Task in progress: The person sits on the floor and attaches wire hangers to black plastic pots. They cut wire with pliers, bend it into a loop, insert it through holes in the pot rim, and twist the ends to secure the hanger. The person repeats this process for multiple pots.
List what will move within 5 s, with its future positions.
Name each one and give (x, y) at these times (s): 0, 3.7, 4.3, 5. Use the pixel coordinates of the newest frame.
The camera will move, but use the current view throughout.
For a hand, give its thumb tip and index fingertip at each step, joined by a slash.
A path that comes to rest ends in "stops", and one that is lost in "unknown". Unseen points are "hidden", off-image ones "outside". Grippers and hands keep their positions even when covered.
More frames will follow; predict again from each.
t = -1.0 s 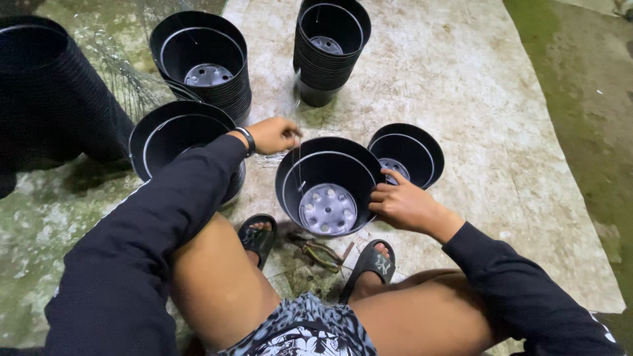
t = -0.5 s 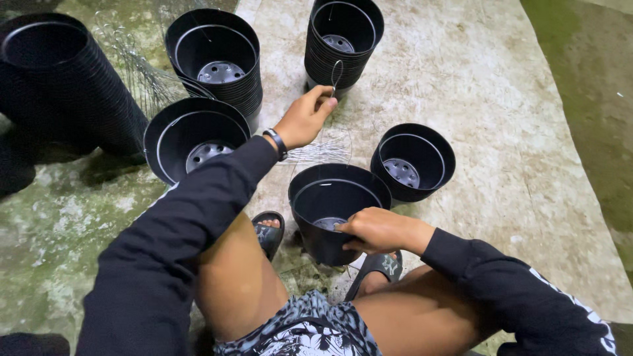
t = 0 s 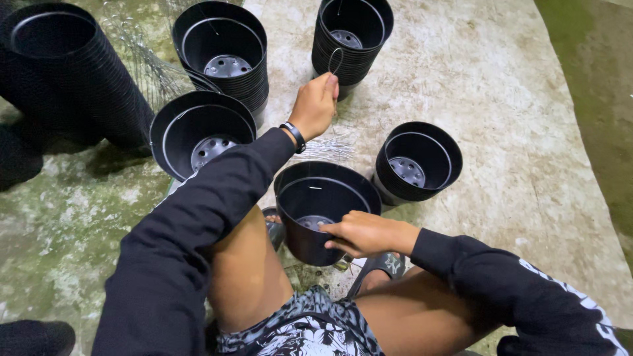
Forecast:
black plastic pot with wire hanger: (326, 211) (214, 121) stops
left hand: (334, 75)/(334, 96) (235, 108)/(223, 89) (315, 178)/(314, 165) (307, 148)/(302, 144)
right hand: (329, 246)/(323, 236) (316, 203)/(314, 188) (320, 181)/(319, 176) (340, 162)/(339, 165)

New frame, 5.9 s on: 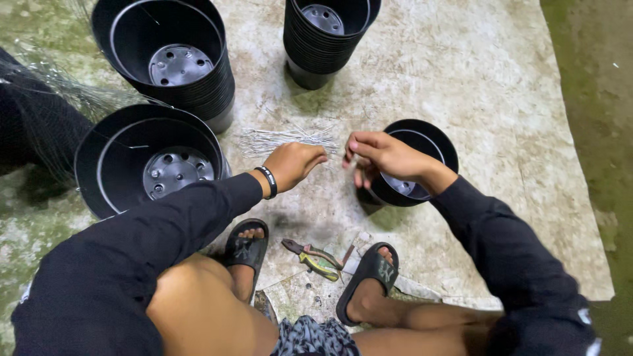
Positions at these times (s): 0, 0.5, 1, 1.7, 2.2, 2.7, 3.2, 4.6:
thin metal wire hanger: (336, 155) (361, 157) (322, 90) (312, 66) (305, 76) (303, 86) (297, 105) (308, 134)
left hand: (327, 159)/(323, 157) (349, 145)/(355, 150) (341, 116)/(342, 123) (305, 47)/(310, 55) (264, 18)/(269, 25) (239, 6)/(245, 13) (237, 10)/(239, 17) (309, 49)/(309, 54)
right hand: (353, 144)/(353, 158) (378, 155)/(370, 167) (357, 143)/(352, 158) (347, 133)/(353, 135) (376, 145)/(380, 161) (383, 162)/(390, 177) (364, 192)/(367, 191) (330, 240)/(314, 212)

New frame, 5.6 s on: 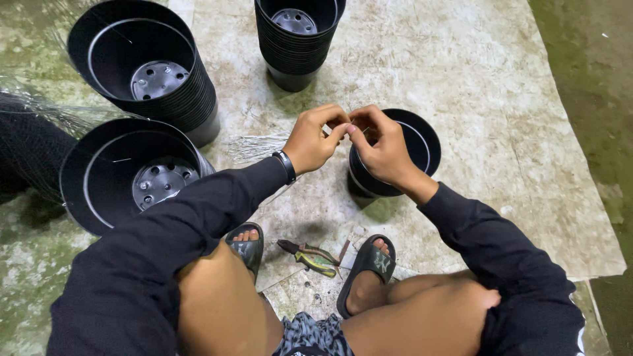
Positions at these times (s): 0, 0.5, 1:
right hand: (348, 129)/(350, 121) (360, 130)/(363, 129) (365, 127)/(368, 129)

